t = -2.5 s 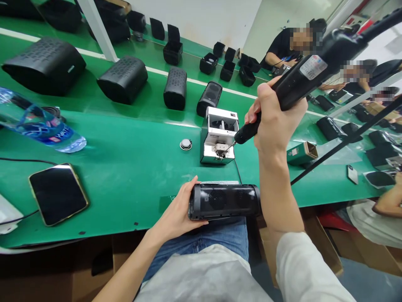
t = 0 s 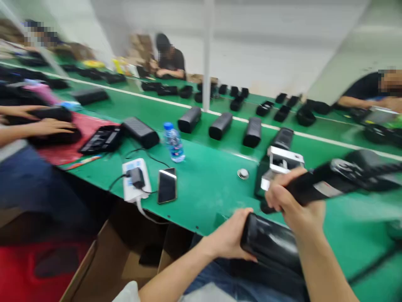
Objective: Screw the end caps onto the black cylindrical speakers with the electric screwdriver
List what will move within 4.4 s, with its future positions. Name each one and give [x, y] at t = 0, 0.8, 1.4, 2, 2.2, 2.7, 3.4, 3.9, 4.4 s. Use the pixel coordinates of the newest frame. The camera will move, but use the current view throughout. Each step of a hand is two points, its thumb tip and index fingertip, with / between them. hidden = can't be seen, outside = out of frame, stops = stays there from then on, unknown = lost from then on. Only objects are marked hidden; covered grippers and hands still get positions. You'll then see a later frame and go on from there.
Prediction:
black electric screwdriver: [314, 186] [383, 146] [401, 159] [392, 176] [351, 178] [356, 195] outside [388, 143] [377, 146]
left hand: [258, 272]/[255, 211] [250, 252]/[253, 207] [252, 254]/[254, 208] [252, 255]/[256, 210] [251, 256]/[255, 210] [255, 260]/[256, 212] [260, 259]/[258, 210] [262, 260]/[259, 211] [263, 261]/[260, 213]
right hand: [268, 182]/[278, 185] [332, 135]/[334, 153] [340, 146]/[346, 160] [330, 165]/[348, 171] [302, 179]/[315, 182] [296, 191]/[310, 192] [364, 142]/[368, 159] [347, 129]/[343, 145] [329, 139]/[329, 150]

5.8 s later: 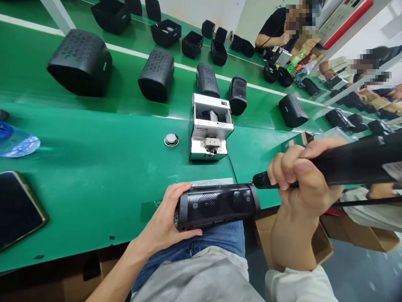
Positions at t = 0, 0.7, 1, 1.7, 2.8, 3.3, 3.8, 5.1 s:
black electric screwdriver: [342, 164] [379, 155] [398, 57] [340, 54] hidden hidden outside hidden
black cylindrical speaker: [217, 206] [218, 207] [218, 208] [218, 207] [224, 207] [223, 207] [218, 208] [211, 220]
left hand: [202, 228]/[192, 186] [202, 228]/[192, 187] [202, 227]/[192, 188] [202, 227]/[192, 188] [205, 239]/[193, 188] [205, 239]/[193, 188] [202, 230]/[193, 188] [205, 246]/[184, 185]
right hand: [286, 158]/[305, 156] [319, 149]/[345, 136] unknown

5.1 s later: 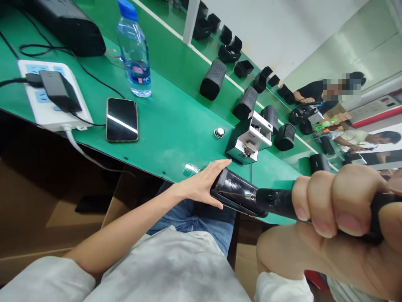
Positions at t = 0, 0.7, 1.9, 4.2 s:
black electric screwdriver: hidden [294, 189] [355, 116] outside
left hand: [223, 213]/[232, 161] [221, 200]/[235, 168] [217, 200]/[230, 164] [216, 198]/[230, 164]

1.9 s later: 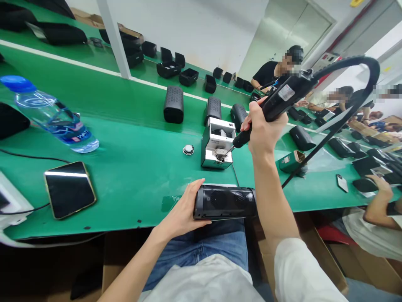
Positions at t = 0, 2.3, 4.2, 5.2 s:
black electric screwdriver: [276, 102] [333, 121] [290, 219] [325, 184]
right hand: [251, 99]/[254, 109] [356, 88]/[345, 103] [264, 235]/[295, 218] [319, 176]/[324, 163]

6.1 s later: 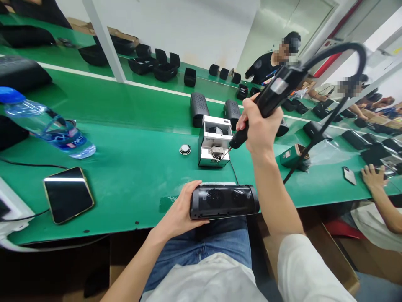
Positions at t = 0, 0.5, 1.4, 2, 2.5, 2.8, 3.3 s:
black electric screwdriver: [269, 101] [355, 212] [296, 207] [328, 202] [270, 105] [259, 99] [286, 107]
right hand: [243, 94]/[249, 107] [301, 170]/[314, 161] [270, 211]/[286, 212] [302, 204]/[312, 195] [241, 97]/[245, 110] [234, 92]/[241, 105] [254, 98]/[262, 113]

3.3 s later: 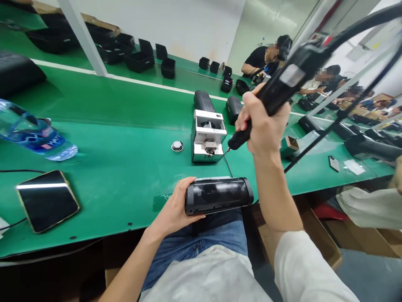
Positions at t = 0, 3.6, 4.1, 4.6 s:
black electric screwdriver: [276, 94] [275, 180] [276, 178] [272, 182]
black cylindrical speaker: [219, 195] [173, 100] stops
black cylindrical speaker: [234, 109] [234, 109] [238, 115] [230, 132]
left hand: [202, 212]/[196, 180] [195, 88]/[163, 76] [256, 111]/[251, 110] unknown
right hand: [244, 85]/[253, 102] [274, 174]/[267, 175] stops

